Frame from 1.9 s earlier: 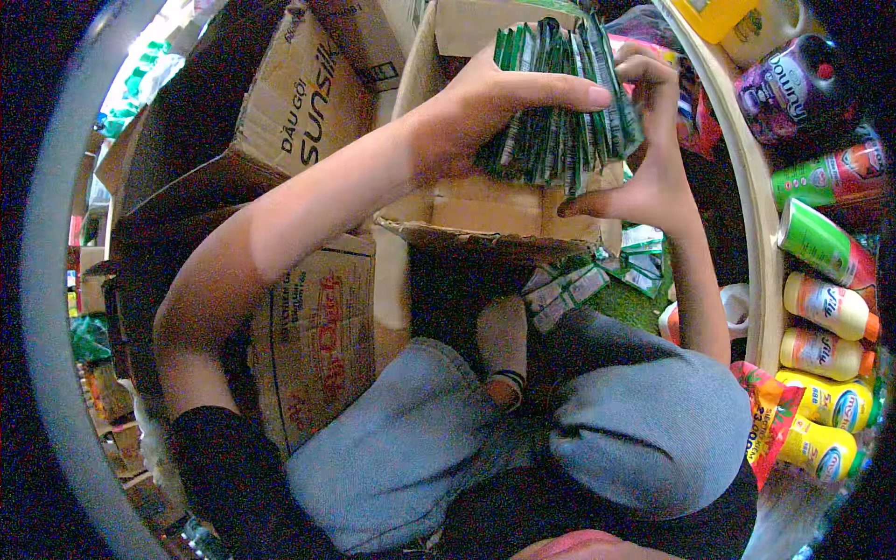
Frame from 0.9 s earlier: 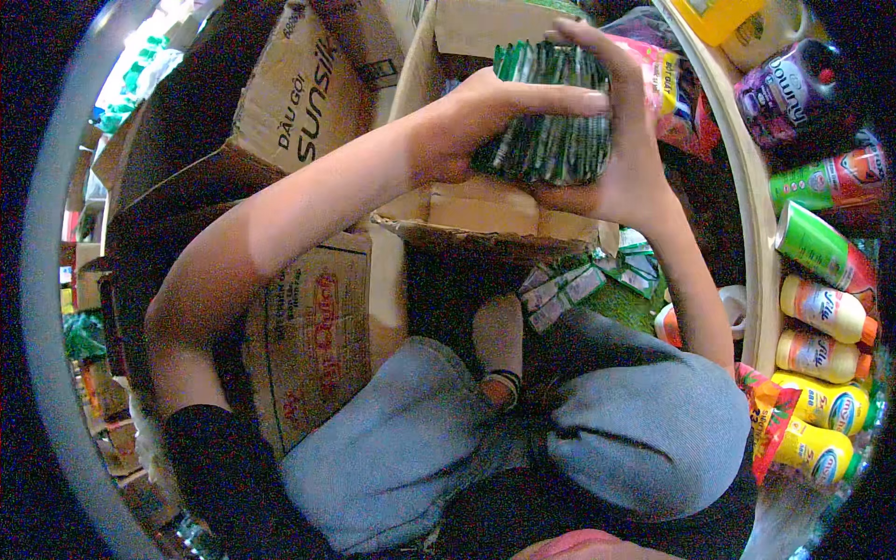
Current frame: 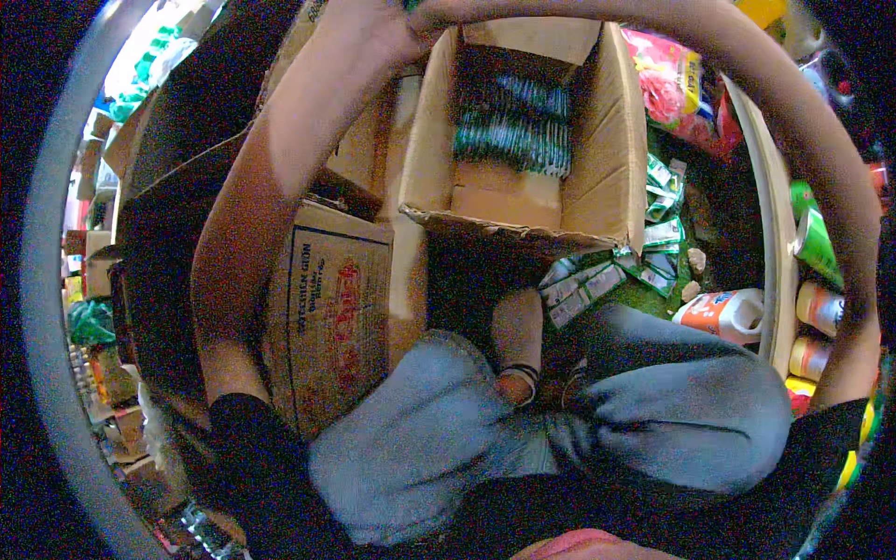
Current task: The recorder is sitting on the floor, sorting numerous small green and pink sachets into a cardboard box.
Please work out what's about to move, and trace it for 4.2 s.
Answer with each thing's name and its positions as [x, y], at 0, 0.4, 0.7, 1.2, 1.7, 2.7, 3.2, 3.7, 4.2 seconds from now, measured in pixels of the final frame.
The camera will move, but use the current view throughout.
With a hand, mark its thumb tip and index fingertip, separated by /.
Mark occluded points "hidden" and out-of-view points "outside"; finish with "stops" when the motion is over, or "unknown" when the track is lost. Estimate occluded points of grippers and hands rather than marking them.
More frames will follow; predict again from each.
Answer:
stack of green sachets: [413, 6] [534, 41] [516, 82] [505, 144] [488, 175] [489, 186] [477, 193] [466, 197] [479, 184]
left hand: outside outside [475, 54]/[506, 64] [455, 108]/[483, 122] [519, 135]/[490, 154] [487, 162]/[476, 164] [509, 237]/[494, 189] [467, 247]/[455, 191] [488, 221]/[482, 214]

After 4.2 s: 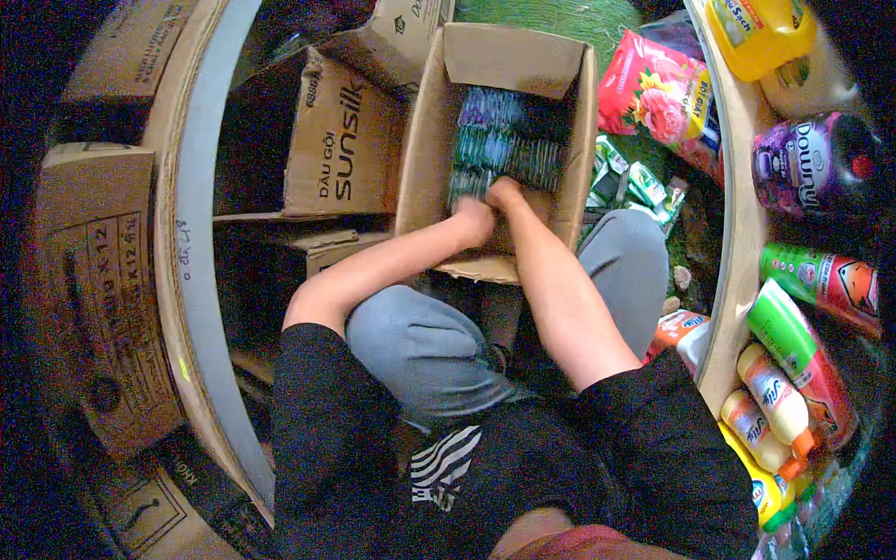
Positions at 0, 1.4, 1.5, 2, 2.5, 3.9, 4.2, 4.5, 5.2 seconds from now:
stack of green sachets: [470, 189] [472, 176] [471, 175] [475, 215] stops
green and white Head & Shoulders sachet strip: hidden hidden hidden [647, 186] [671, 183] [568, 96] [526, 103] [560, 88] [570, 103]
left hand: [476, 222]/[473, 214] [493, 224]/[485, 218] [488, 206]/[479, 199] [553, 140]/[552, 126] [687, 130]/[772, 76] [527, 39]/[572, 33] [460, 24]/[481, 22] [506, 42]/[536, 48] [569, 98]/[563, 55]
right hand: [472, 211]/[491, 198] [486, 180]/[495, 170] [498, 140]/[505, 126] [622, 217]/[637, 189] [682, 120]/[699, 52] [620, 102]/[609, 79] [586, 184]/[588, 155] [611, 109]/[606, 79] [602, 109]/[603, 63]

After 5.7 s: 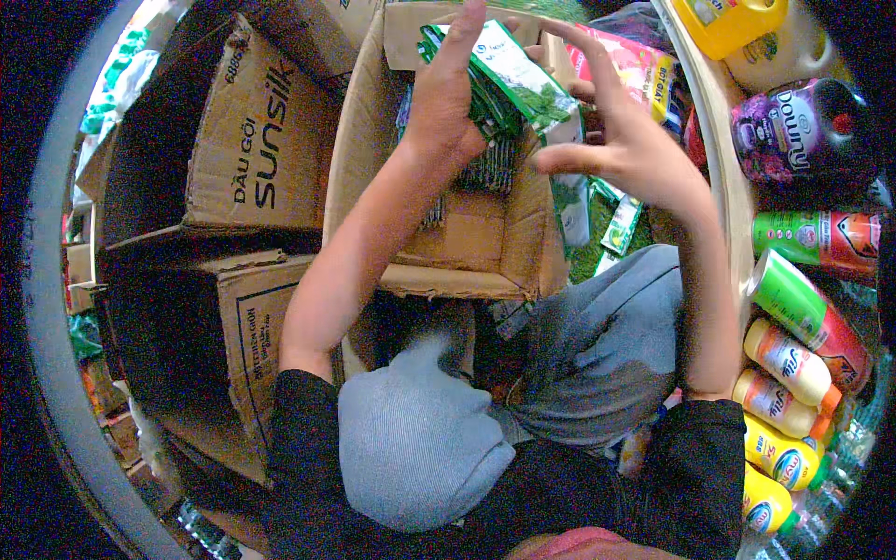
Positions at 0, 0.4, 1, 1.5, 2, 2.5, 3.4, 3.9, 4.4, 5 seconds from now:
green and white Head & Shoulders sachet strip: [501, 84] [527, 102] [556, 135] [543, 116] [550, 119] [550, 127] [539, 117] [505, 98] [514, 108] [535, 118]
left hand: [477, 15]/[521, 23] [555, 57]/[549, 38] [610, 129]/[603, 82] [533, 72]/[553, 48] [523, 58]/[549, 54] [520, 37]/[585, 69] [488, 15]/[525, 25] [420, 9]/[475, 20] [475, 27]/[504, 26] [525, 27]/[571, 52]
right hand: [534, 143]/[545, 43] [550, 143]/[548, 42] [592, 87]/[584, 67] [673, 38]/[654, 23] [668, 37]/[648, 20] [598, 56]/[592, 51] [667, 88]/[609, 41] [632, 34]/outside [596, 59]/[574, 32] [619, 34]/[587, 16]

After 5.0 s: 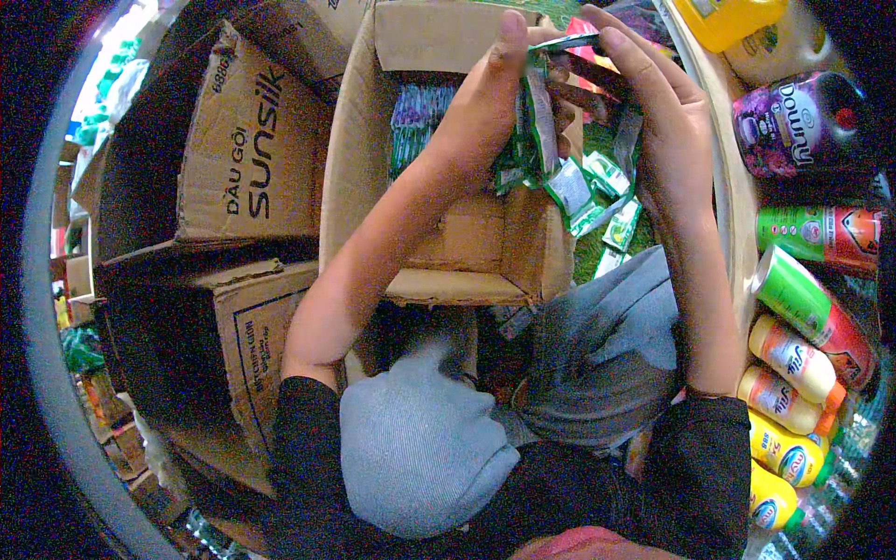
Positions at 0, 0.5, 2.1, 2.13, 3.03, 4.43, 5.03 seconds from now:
green and white Head & Shoulders sachet strip: [536, 119] [507, 114] [513, 90] [516, 84] [513, 96] [458, 103] [541, 122]
left hand: [523, 24]/[571, 49] [495, 45]/[503, 32] [466, 35]/[522, 34] [467, 36]/[519, 32] [501, 31]/[514, 20] [416, 14]/[445, 16] [602, 125]/[585, 84]
right hand: [622, 31]/[587, 12] [549, 130]/[552, 93] [581, 81]/[553, 80] [579, 79]/[550, 84] [541, 107]/[546, 137] [583, 139]/[550, 140] [577, 67]/[586, 72]

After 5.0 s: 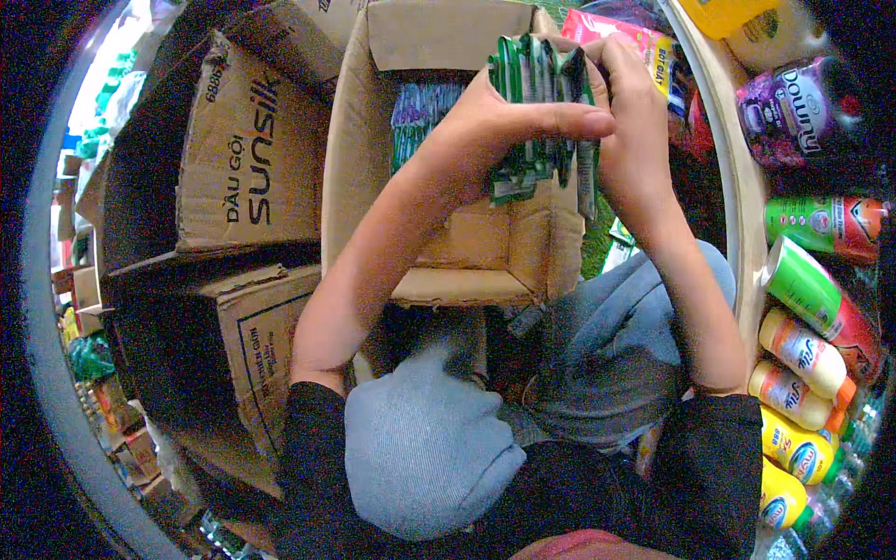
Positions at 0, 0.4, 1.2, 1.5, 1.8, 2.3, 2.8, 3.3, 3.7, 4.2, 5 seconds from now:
green and white Head & Shoulders sachet strip: [540, 115] [504, 99] [482, 98] [495, 100] [481, 91] [473, 76] [521, 82] [491, 54] [475, 90] [474, 210] [438, 222]
open plain cardboard box: [451, 158] [451, 158] [451, 158] [451, 158] [451, 158] [451, 158] [451, 158] [451, 158] [451, 158] [456, 151] [404, 175]
left hand: [603, 116]/[584, 74] [481, 28]/[541, 31] [485, 29]/[504, 32] [492, 44]/[533, 42] [492, 47]/[522, 41] [442, 43]/[467, 45] [493, 44]/[503, 18] [449, 20]/[471, 20] outside [319, 8]/[322, 6] [335, 22]/[346, 23]
right hand: [575, 57]/[585, 62] [550, 114]/[539, 27] [476, 96]/outside [507, 151]/[434, 10] [491, 137]/[432, 2] [457, 102]/[487, 39] [507, 85]/[488, 21] [466, 54]/outside [461, 91]/[467, 68] [455, 209]/[474, 162] [456, 231]/[468, 223]

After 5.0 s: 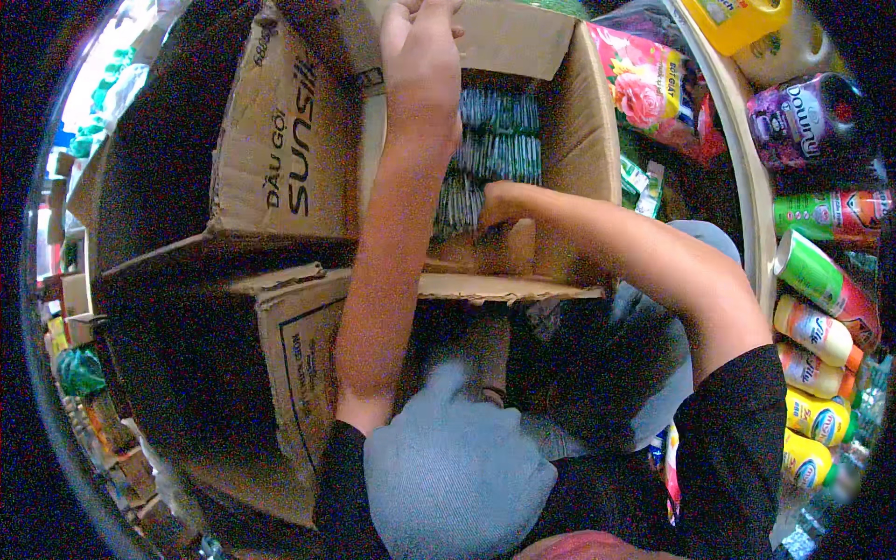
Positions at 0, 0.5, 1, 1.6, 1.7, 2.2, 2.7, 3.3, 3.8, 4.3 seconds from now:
green and white Head & Shoulders sachet strip: [487, 213] [523, 193] [519, 189] [527, 180] [540, 192] stops
green Clear sachet strip: [631, 176] [631, 176] [631, 176] [631, 176] [631, 176] [631, 176] [739, 150] [794, 113] [758, 25] [712, 29]
open plain cardboard box: [493, 154] [544, 142] [549, 144] [549, 142] [541, 143] [558, 145] stops
left hand: outside outside outside outside outside outside [741, 111]/[729, 71] [754, 83]/[755, 67] outside [665, 18]/outside
right hand: [506, 223]/[515, 217] [535, 214]/[537, 201] [523, 227]/[522, 220] [489, 240]/[482, 241] [489, 239]/[487, 236] [679, 132]/[683, 124] [705, 144]/[714, 128] [778, 11]/[773, 11] [757, 41]/[742, 21] [701, 20]/outside

